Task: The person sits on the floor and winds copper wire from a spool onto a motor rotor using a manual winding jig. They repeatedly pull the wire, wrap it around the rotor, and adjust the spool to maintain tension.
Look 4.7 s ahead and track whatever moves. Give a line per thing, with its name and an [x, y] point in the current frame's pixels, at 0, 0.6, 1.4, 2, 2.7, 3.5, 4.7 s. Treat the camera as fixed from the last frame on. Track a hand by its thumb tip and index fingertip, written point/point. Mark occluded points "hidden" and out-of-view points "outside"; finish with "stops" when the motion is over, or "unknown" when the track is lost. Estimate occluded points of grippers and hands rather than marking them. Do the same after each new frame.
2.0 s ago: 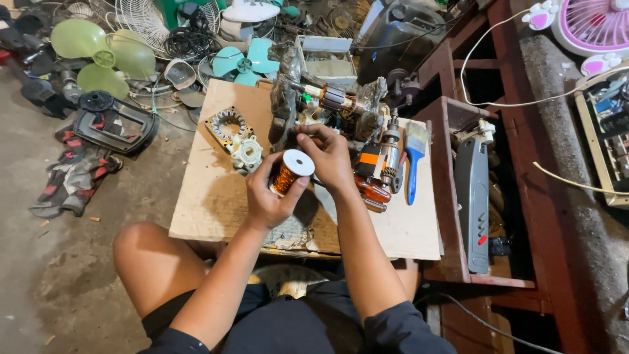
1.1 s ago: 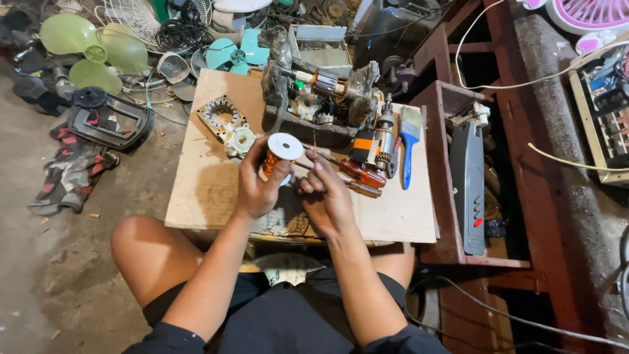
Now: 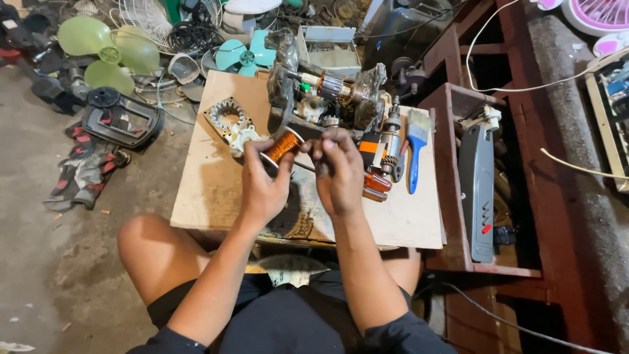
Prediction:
white spool of copper wire: [282, 148] [295, 177] [294, 136] [298, 139] [316, 152] [312, 189] [306, 167]
left hand: [290, 156]/[270, 145] [295, 177]/[299, 161] [302, 144]/[280, 134] [302, 148]/[288, 128] [318, 164]/[314, 142] [310, 199]/[314, 176] [305, 179]/[291, 161]
right hand: [327, 143]/[324, 135] [313, 140]/[305, 132] [341, 138]/[336, 126] [319, 127]/[319, 120] [340, 108]/[335, 103] [342, 126]/[334, 116] [335, 155]/[327, 151]

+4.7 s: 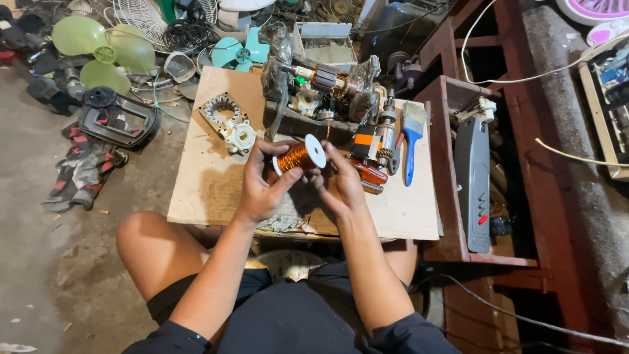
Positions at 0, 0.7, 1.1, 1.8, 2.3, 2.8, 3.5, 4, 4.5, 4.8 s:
white spool of copper wire: [299, 156] [306, 162] [313, 159] [296, 156] [291, 150] [287, 172] [306, 169] [288, 156] [269, 127] [270, 133]
left hand: [298, 168]/[284, 151] [304, 161]/[304, 141] [313, 167]/[316, 149] [304, 164]/[294, 147] [297, 156]/[280, 147] [281, 177]/[281, 162] [306, 158]/[307, 155] [295, 149]/[284, 146] [281, 134]/[253, 138] [273, 137]/[252, 108]
right hand: [329, 145]/[321, 142] [321, 118]/[319, 112] [331, 102]/[328, 93] [309, 117]/[305, 111] [316, 161]/[315, 167] [313, 154]/[306, 164] [338, 96]/[334, 90] [315, 114]/[308, 111] [311, 131]/[306, 122] [298, 130]/[296, 125]

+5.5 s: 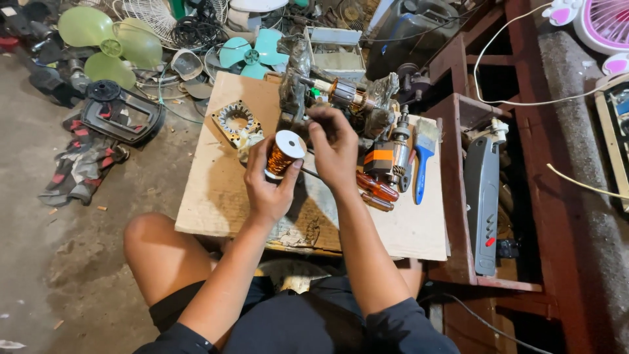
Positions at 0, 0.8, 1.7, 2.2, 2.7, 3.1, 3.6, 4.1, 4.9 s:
white spool of copper wire: [284, 154] [294, 165] [294, 163] [301, 170] [316, 217] [295, 162] [307, 184] [316, 210] [315, 203]
left hand: [300, 159]/[276, 136] [308, 172]/[289, 145] [308, 168]/[291, 145] [311, 176]/[294, 150] [320, 209]/[315, 210] [291, 161]/[293, 153] [295, 168]/[308, 168] [318, 198]/[316, 195] [321, 197]/[315, 191]
right hand: [315, 122]/[311, 110] [326, 160]/[319, 154] [336, 177]/[332, 162] [330, 179]/[323, 169] [341, 156]/[335, 148] [322, 173]/[319, 174] [318, 166]/[309, 170] [329, 145]/[323, 139] [351, 159]/[342, 151]

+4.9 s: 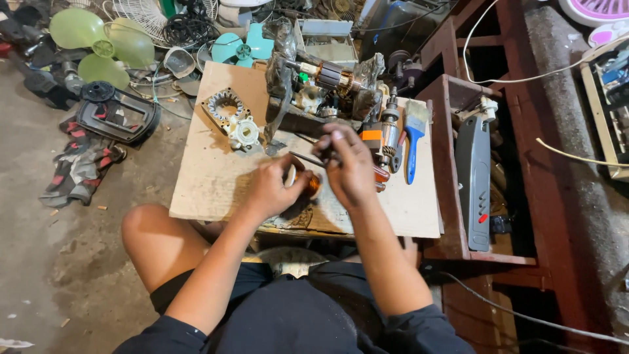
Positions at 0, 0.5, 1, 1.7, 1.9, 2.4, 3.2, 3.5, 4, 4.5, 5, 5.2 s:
white spool of copper wire: [305, 182] [279, 154] [271, 145] [276, 157] [285, 166] [281, 170] [290, 171] [288, 161] [275, 153] [290, 189] [297, 167] [299, 161]
left hand: [310, 175]/[305, 171] [287, 147]/[279, 143] [273, 147]/[258, 141] [290, 159]/[265, 151] [296, 172]/[285, 149] [292, 179]/[292, 160] [306, 175]/[300, 154] [305, 165]/[290, 140] [280, 153]/[275, 138] [289, 166]/[294, 171] [301, 169]/[295, 154] [302, 164]/[296, 149]
right hand: [336, 134]/[328, 126] [302, 128]/[293, 121] [326, 167]/[320, 161] [335, 161]/[330, 155] [365, 138]/[359, 120] [334, 133]/[322, 122] [357, 120]/[333, 149] [366, 159]/[339, 166] [329, 158]/[320, 161] [317, 137]/[314, 132] [336, 122]/[328, 110] [338, 118]/[333, 103]

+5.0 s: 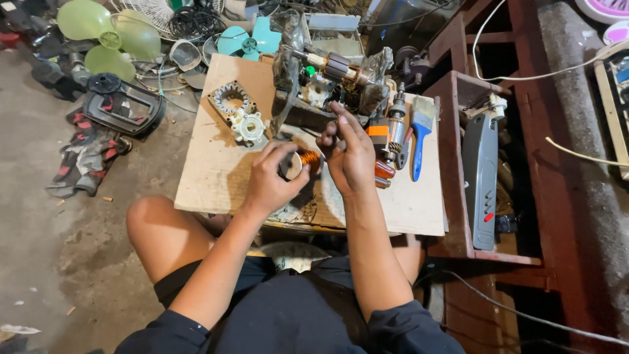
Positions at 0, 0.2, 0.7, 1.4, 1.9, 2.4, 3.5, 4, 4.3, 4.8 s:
white spool of copper wire: [303, 163] [305, 158] [303, 155] [290, 137] [303, 171] [310, 174] [311, 164] [313, 161] [312, 162] [312, 172]
left hand: [307, 166]/[301, 150] [308, 161]/[302, 146] [305, 154]/[297, 143] [291, 147]/[272, 139] [282, 150]/[304, 149] [311, 173]/[308, 154] [302, 181]/[297, 154] [303, 167]/[310, 137] [303, 169]/[309, 137] [308, 179]/[305, 153]
right hand: [343, 118]/[335, 106] [345, 115]/[340, 100] [318, 105]/[310, 90] [348, 161]/[341, 161] [327, 129]/[322, 120] [328, 112]/[321, 100] [332, 122]/[330, 116] [335, 115]/[335, 106] [339, 98]/[339, 94] [316, 110]/[307, 109]

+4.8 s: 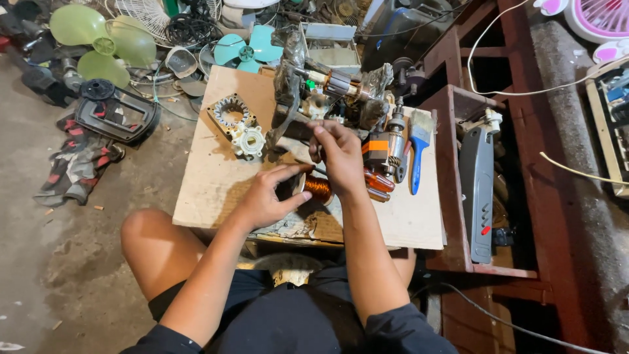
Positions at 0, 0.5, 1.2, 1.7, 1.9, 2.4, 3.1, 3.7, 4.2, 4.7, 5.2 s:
white spool of copper wire: [316, 189] [323, 198] stops
left hand: [313, 196]/[310, 169] [318, 204]/[322, 177] [317, 206]/[321, 179] [317, 206]/[317, 180] [319, 207]/[322, 180] [319, 207]/[323, 180] [318, 207]/[318, 180] [323, 206]/[313, 188] [318, 209]/[316, 179] [322, 208]/[311, 179] [318, 208]/[310, 180]
right hand: [320, 126]/[312, 125] [358, 148]/[352, 128] [346, 117]/[343, 102] [343, 116]/[339, 107] [354, 121]/[346, 114] [350, 123]/[345, 112] [349, 111]/[343, 103] [312, 122]/[304, 114] [328, 143]/[321, 135] [332, 119]/[325, 97] [354, 137]/[348, 124]

